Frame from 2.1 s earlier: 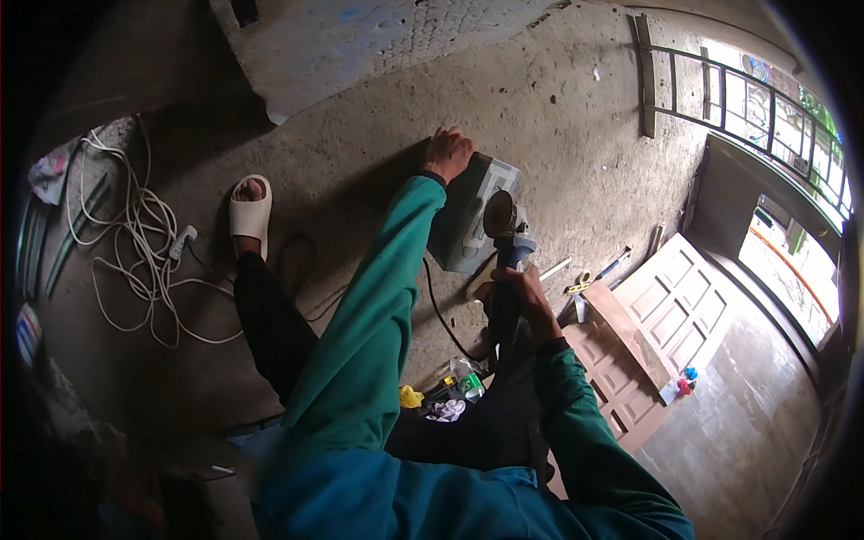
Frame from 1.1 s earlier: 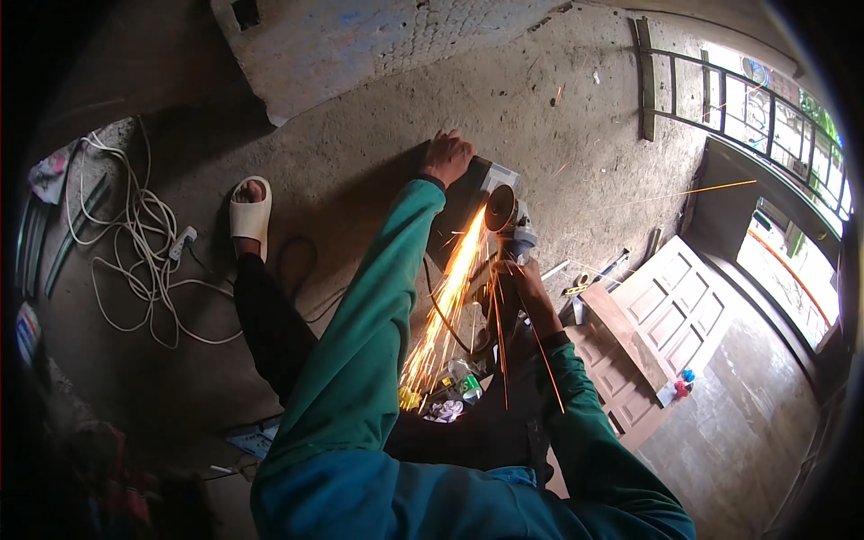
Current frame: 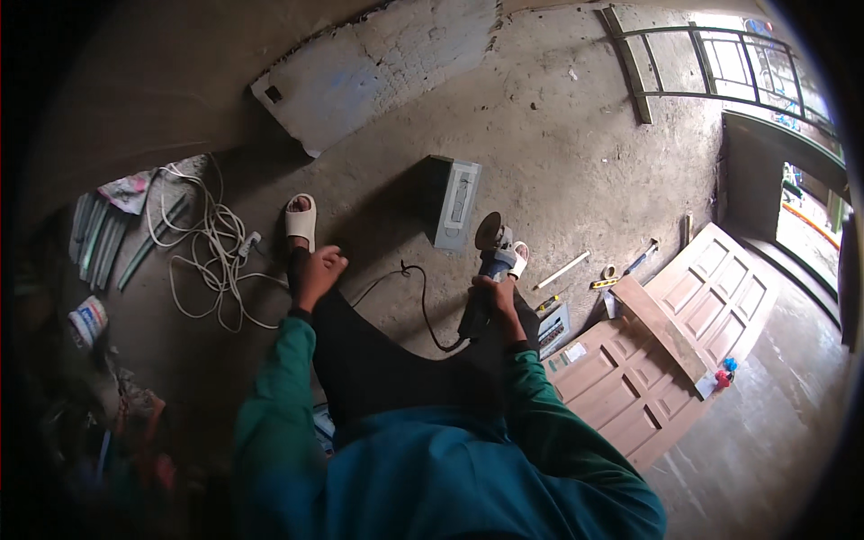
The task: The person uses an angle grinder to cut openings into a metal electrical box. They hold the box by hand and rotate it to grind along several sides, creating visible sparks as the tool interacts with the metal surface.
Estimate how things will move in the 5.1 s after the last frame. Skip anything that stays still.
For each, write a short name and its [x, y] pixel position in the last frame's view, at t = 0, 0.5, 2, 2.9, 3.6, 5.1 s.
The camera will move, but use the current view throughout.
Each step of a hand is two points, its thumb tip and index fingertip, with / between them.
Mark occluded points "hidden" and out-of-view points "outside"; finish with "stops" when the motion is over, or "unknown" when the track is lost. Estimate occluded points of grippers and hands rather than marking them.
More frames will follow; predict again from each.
blue and black angle grinder: [494, 266] [510, 276] [374, 176] [409, 274] [413, 377] [482, 284]
gray metal electrical box: [452, 201] [452, 201] [452, 201] [452, 201] [447, 206] [474, 194]
left hand: [344, 260]/[339, 249] [483, 341]/[455, 314] [404, 239]/[386, 210] [450, 305]/[416, 282] [438, 375]/[412, 373] [503, 323]/[485, 302]
right hand: [475, 276]/[479, 277] [485, 291]/[492, 286] [572, 409]/[576, 403] [636, 311]/[638, 288] [482, 170]/[445, 164] [499, 301]/[496, 277]

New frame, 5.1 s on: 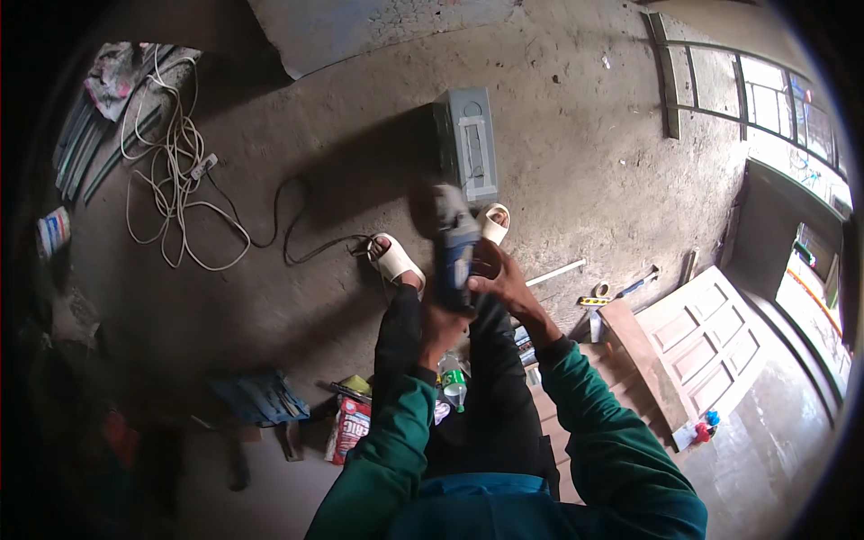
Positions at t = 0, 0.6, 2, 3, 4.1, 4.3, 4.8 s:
blue and black angle grinder: [454, 250] [536, 243] [530, 235] [535, 210] [530, 197] stops
left hand: [472, 310]/[453, 276] [540, 310]/[511, 282] [527, 317]/[510, 291] [456, 209]/[454, 206] [477, 188]/[472, 192] stops
right hand: [471, 273]/[474, 244] [518, 257]/[519, 251] [519, 248]/[519, 244] [525, 223]/[526, 219] [523, 218]/[525, 217] [525, 217]/[528, 215] [527, 219]/[526, 209]

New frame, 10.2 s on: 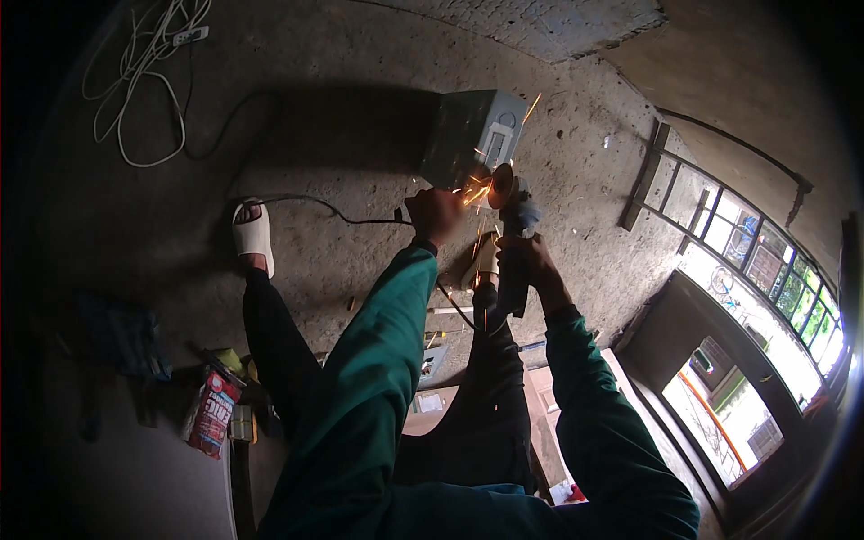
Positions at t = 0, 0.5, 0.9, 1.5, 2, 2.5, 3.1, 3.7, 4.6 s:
blue and black angle grinder: [517, 224] [520, 219] [516, 217] [522, 214] [525, 217] [527, 215] [536, 212] [521, 218] [523, 217]
right hand: [508, 238]/[503, 239] [513, 236]/[505, 240] [508, 237]/[502, 235] [511, 235]/[510, 230] [511, 242]/[507, 234] [516, 238]/[513, 226] [523, 230]/[520, 224] [515, 244]/[508, 237] [512, 240]/[507, 233]

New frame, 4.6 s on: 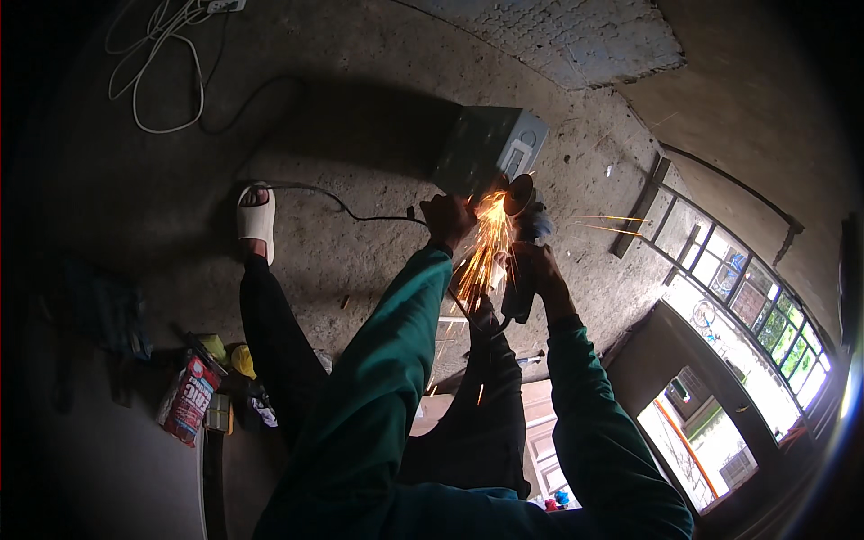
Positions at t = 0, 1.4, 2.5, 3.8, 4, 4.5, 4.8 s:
blue and black angle grinder: [529, 234] [533, 232] [534, 225] [556, 269] [540, 280] [509, 284] [485, 281]
gray metal electrical box: [490, 158] [485, 159] [491, 161] [507, 168] stops
left hand: [477, 204]/[463, 205] [436, 194]/[434, 192] [477, 205]/[464, 205] [430, 217]/[428, 216] [242, 312]/[245, 311] [464, 366]/[427, 339] [464, 380]/[427, 369]
right hand: [516, 254]/[512, 247] [537, 244]/[518, 247] [530, 242]/[517, 240] [535, 263]/[532, 265] [519, 279]/[512, 275] [500, 289]/[487, 290] [468, 303]/[467, 301]

